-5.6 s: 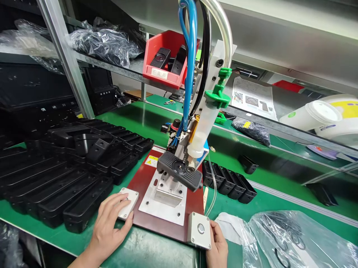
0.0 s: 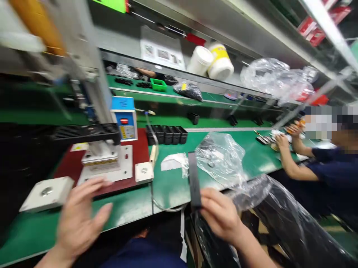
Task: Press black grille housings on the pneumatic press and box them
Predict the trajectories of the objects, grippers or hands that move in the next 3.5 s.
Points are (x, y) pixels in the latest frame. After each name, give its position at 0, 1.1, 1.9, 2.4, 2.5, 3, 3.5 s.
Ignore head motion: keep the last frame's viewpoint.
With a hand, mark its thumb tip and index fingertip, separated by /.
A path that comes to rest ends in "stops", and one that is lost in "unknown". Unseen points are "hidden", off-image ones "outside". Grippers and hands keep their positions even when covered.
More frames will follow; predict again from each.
black ribbed grille housing: (87, 133) (87, 133) (97, 134) (97, 133) (96, 134) (96, 132) (102, 131)
smooth black plastic cover: (194, 180) (67, 181) (78, 125) (80, 121) (81, 122) (81, 121) (89, 122)
right hand: (203, 205)/(194, 206) (87, 199)/(72, 173) (89, 134)/(88, 120) (100, 119)/(89, 118) (102, 119)/(89, 115) (105, 121)/(95, 114) (113, 117)/(113, 118)

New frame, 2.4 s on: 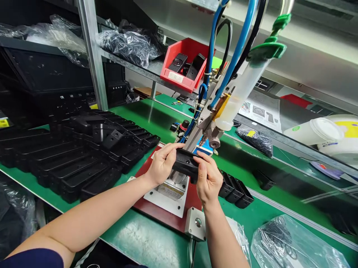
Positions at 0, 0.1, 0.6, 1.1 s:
left hand: (176, 149)/(185, 149) (175, 149)/(184, 148) (175, 147)/(183, 148) (174, 143)/(171, 157)
right hand: (200, 164)/(193, 159) (202, 164)/(195, 157) (205, 168)/(199, 158) (210, 167)/(202, 160)

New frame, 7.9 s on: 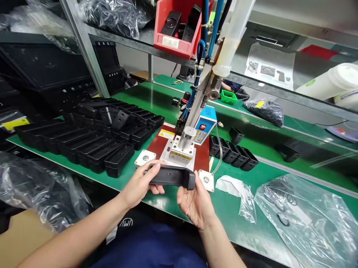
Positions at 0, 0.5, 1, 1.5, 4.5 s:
black ribbed grille housing: (171, 176) (175, 175) (177, 176) (177, 174) (180, 134)
left hand: (162, 164)/(165, 165) (166, 164)/(169, 162) (177, 174)/(179, 159) (175, 159)/(176, 152) (144, 169)/(145, 165)
right hand: (194, 171)/(179, 191) (202, 169)/(182, 174) (194, 168)/(174, 177) (194, 170)/(182, 200) (275, 217)/(277, 218)

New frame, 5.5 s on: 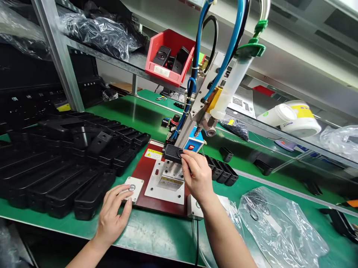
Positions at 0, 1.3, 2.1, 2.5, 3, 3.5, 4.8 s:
right hand: (185, 162)/(179, 156) (200, 212)/(198, 204) (212, 209)/(205, 204) (205, 208)/(199, 206) (202, 209)/(198, 206) stops

